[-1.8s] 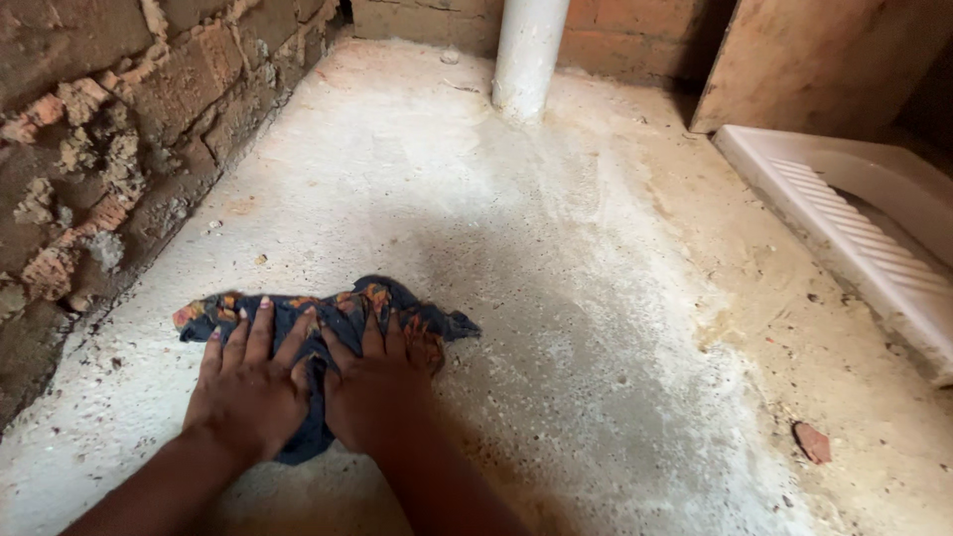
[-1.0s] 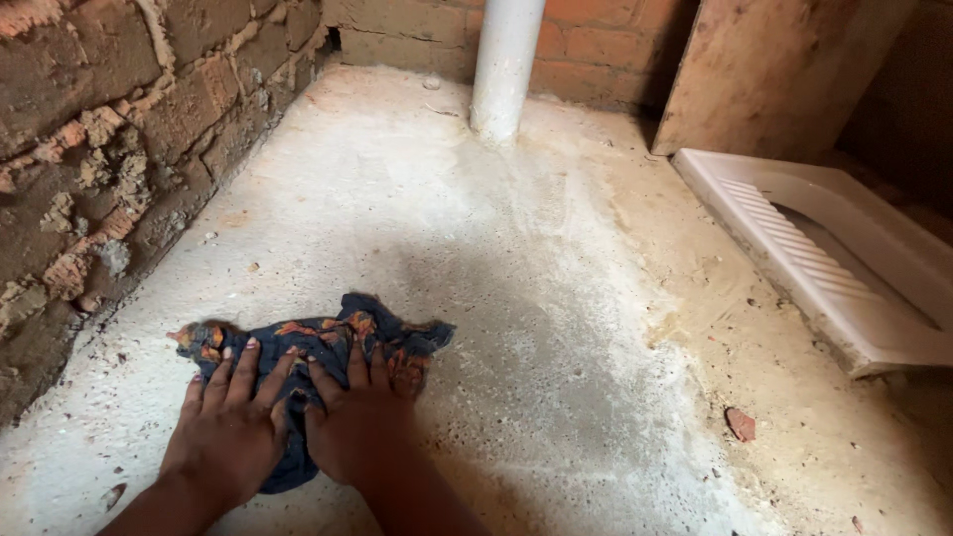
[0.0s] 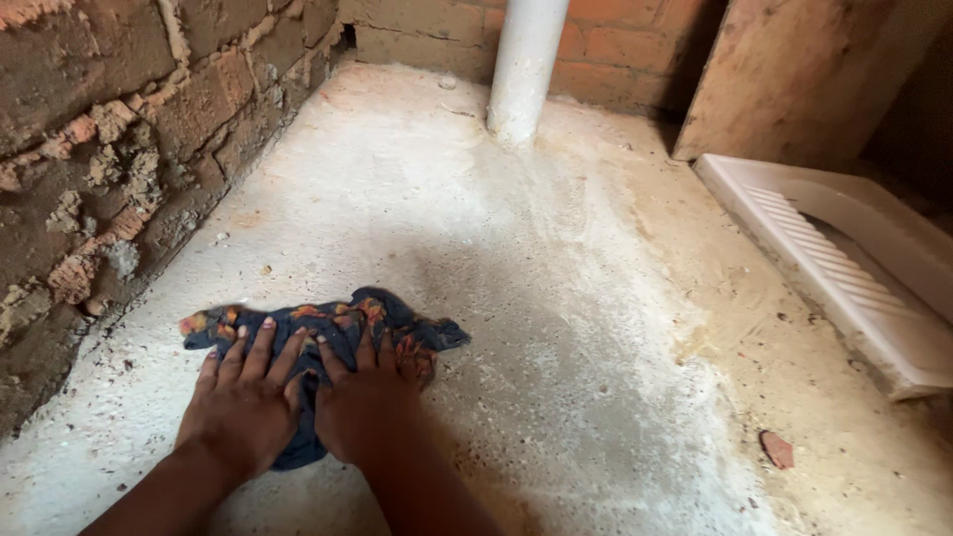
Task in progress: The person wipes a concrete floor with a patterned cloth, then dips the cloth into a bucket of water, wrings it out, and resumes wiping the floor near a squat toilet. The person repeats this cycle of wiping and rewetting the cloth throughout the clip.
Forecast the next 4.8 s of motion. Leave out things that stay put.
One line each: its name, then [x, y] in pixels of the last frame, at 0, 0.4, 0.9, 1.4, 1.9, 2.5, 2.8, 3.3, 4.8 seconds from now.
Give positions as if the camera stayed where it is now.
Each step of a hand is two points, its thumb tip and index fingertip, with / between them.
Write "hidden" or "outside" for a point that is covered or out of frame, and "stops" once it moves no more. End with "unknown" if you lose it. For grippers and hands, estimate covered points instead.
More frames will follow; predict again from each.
dark blue floral cloth: [313, 354] [301, 383] [309, 354] [307, 351] [297, 377] [299, 345] [295, 347] [289, 373] [292, 367]
left hand: [300, 386]/[294, 330] [280, 427]/[275, 364] [297, 379]/[294, 323] [292, 382]/[289, 326] [277, 413]/[275, 349] [288, 362]/[285, 312] [283, 369]/[281, 316] [271, 405]/[271, 343] [276, 394]/[283, 337]
right hand: [317, 385]/[325, 340] [304, 424]/[314, 375] [315, 382]/[317, 335] [313, 388]/[316, 339] [299, 422]/[302, 372] [305, 368]/[309, 328] [296, 378]/[307, 344] [288, 421]/[296, 373] [295, 408]/[306, 367]

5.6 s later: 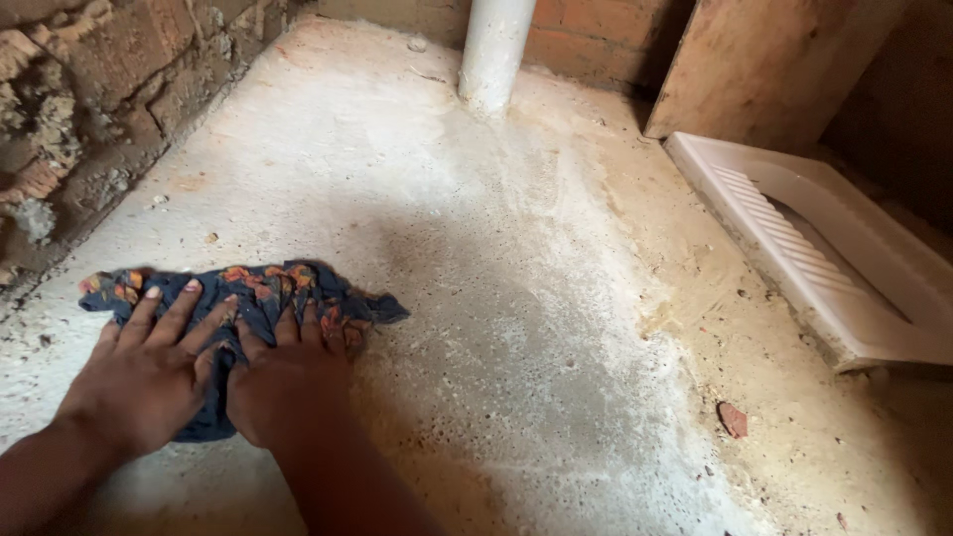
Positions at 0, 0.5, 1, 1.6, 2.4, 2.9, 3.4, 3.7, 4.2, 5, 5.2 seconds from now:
dark blue floral cloth: [231, 325] [233, 326] [258, 312] [385, 222] [753, 64] outside hidden hidden hidden hidden hidden
left hand: [212, 358]/[218, 296] [216, 361]/[224, 306] [235, 348]/[242, 298] [362, 244]/[365, 160] [702, 90]/outside [948, 146]/outside unknown
right hand: [238, 369]/[248, 324] [242, 363]/[250, 321] [268, 346]/[273, 312] [409, 273]/[423, 217] [774, 179]/[797, 98] outside unknown

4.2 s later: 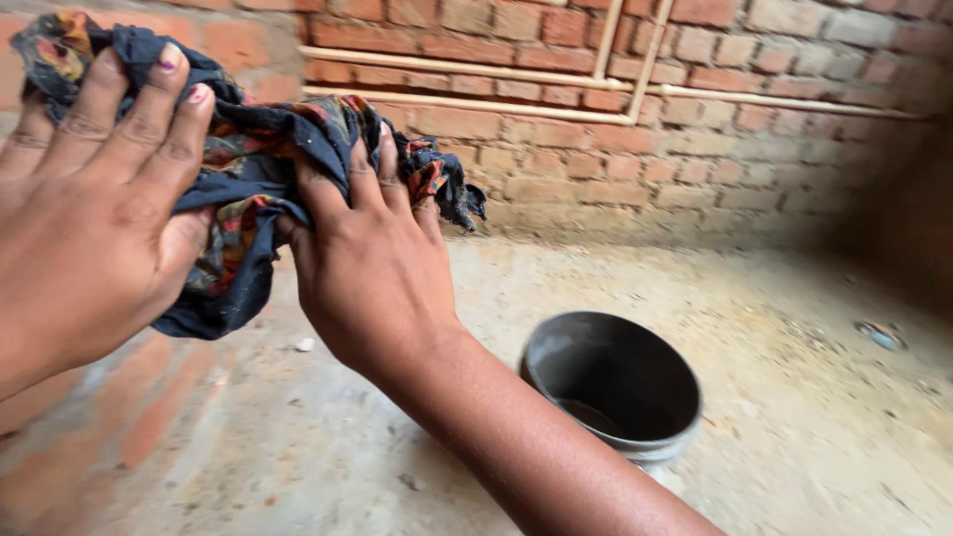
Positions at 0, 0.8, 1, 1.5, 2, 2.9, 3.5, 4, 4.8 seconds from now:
dark blue floral cloth: [250, 171] [548, 304] [582, 334] [565, 387] [572, 447] [564, 453] [564, 451] [564, 458] [587, 408]
left hand: [199, 219]/[198, 99] [525, 305]/[541, 267] [564, 341]/[586, 304] [548, 379]/[571, 337] [549, 416]/[580, 372] [553, 419]/[574, 382] [551, 423]/[571, 384] [552, 428]/[569, 389] [563, 398]/[580, 355]
right hand: [285, 225]/[300, 150] [550, 300]/[564, 272] [579, 343]/[591, 318] [545, 413]/[550, 394] [544, 489]/[554, 478] [543, 485]/[550, 475] [552, 483]/[557, 477] [566, 477]/[570, 461] [588, 372]/[580, 387]

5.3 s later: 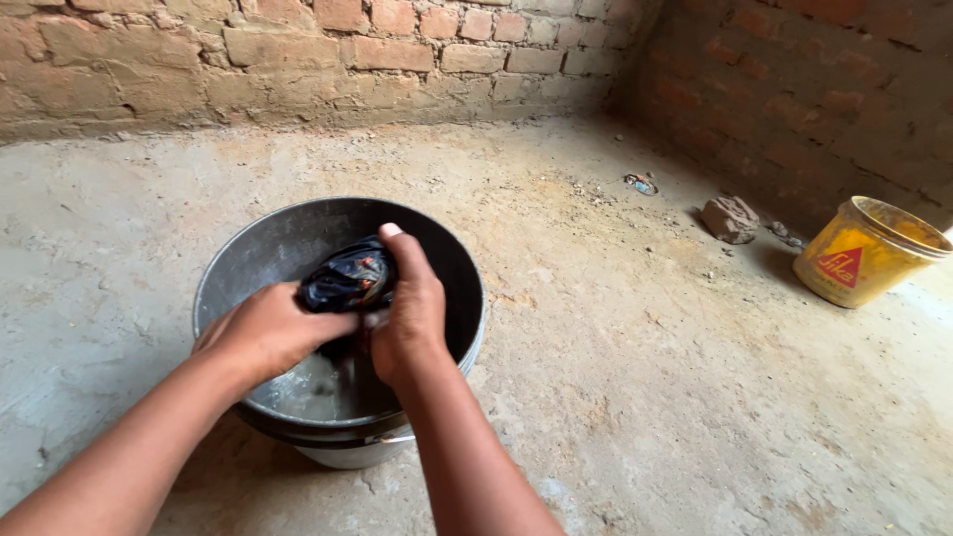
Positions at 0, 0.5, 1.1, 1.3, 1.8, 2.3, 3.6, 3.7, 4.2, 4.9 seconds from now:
dark blue floral cloth: [348, 280] [326, 290] [323, 269] [314, 269] [330, 300] [364, 259] [335, 315] [334, 304] [323, 313] [330, 291]
left hand: [354, 322]/[333, 311] [310, 305]/[305, 244] [346, 287]/[319, 250] [327, 275]/[286, 277] [328, 310]/[319, 281] [365, 268]/[331, 310] [311, 306]/[327, 304] [304, 318]/[321, 311] [312, 296]/[314, 309] [315, 302]/[320, 295]
right hand: [392, 234]/[379, 247] [336, 325]/[332, 298] [312, 304]/[329, 285] [310, 306]/[353, 263] [355, 324]/[336, 255] [348, 280]/[373, 292] [341, 334]/[341, 320] [346, 327]/[342, 299] [345, 318]/[335, 293] [344, 292]/[342, 264]

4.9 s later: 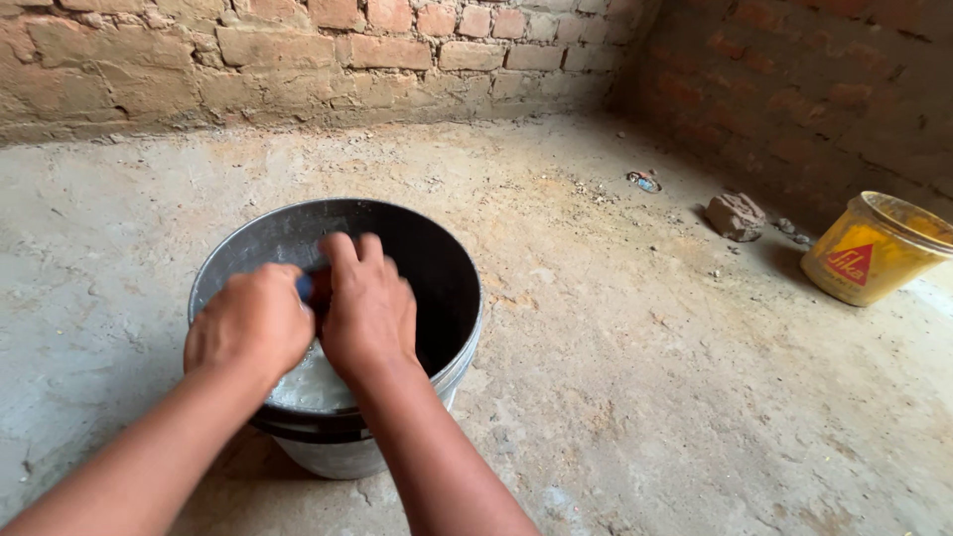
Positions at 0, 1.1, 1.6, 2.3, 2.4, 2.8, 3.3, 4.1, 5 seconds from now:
dark blue floral cloth: [311, 289] [310, 272] [329, 290] [289, 275] [282, 271] [324, 297] [339, 307] [340, 305] [302, 263]
left hand: [294, 301]/[302, 293] [299, 286]/[303, 272] [310, 305]/[325, 261] [281, 290]/[282, 274] [279, 292]/[287, 286] [295, 310]/[318, 281] [309, 301]/[333, 291] [313, 306]/[342, 295] [309, 280]/[289, 259]
right hand: [325, 290]/[323, 260] [322, 278]/[321, 260] [357, 307]/[353, 291] [325, 288]/[282, 240] [326, 298]/[281, 251] [326, 315]/[336, 307] [325, 330]/[344, 315] [335, 323]/[355, 322] [342, 285]/[299, 229]

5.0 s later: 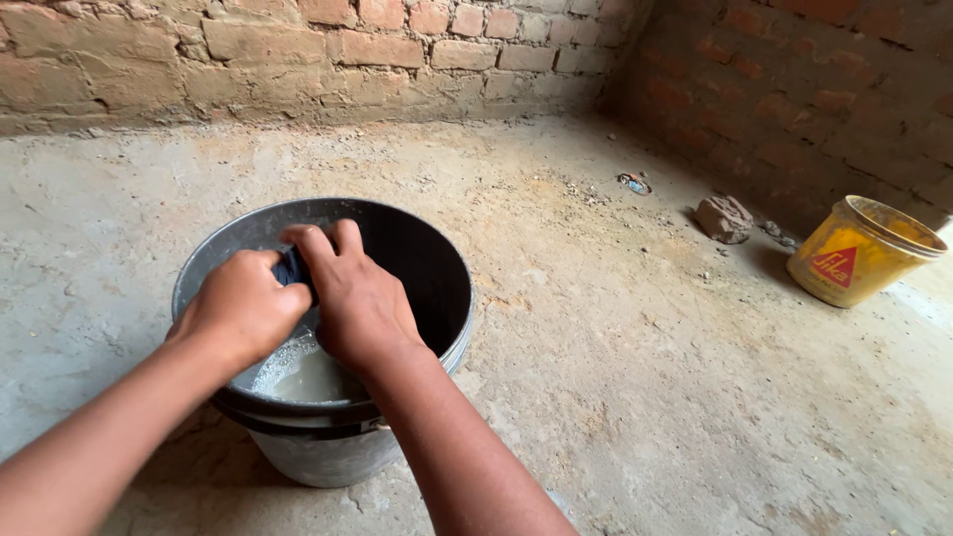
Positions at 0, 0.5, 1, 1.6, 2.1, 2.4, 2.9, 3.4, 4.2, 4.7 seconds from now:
dark blue floral cloth: [293, 274] [322, 307] [337, 312] [283, 269] [315, 293] [324, 314] [319, 310] [302, 278] [140, 252] outside
left hand: [299, 292]/[279, 270] [296, 320]/[318, 300] [313, 314]/[337, 295] [266, 287]/[278, 250] [292, 305]/[318, 270] [298, 317]/[339, 291] [290, 309]/[337, 275] [272, 285]/[289, 235] [155, 295]/[108, 238] outside
right hand: [335, 297]/[290, 239] [320, 331]/[339, 318] [336, 373]/[334, 364] [325, 311]/[276, 233] [325, 321]/[333, 309] [314, 345]/[333, 341] [302, 353]/[296, 340] [299, 311]/[309, 275] [185, 271]/[136, 195] outside

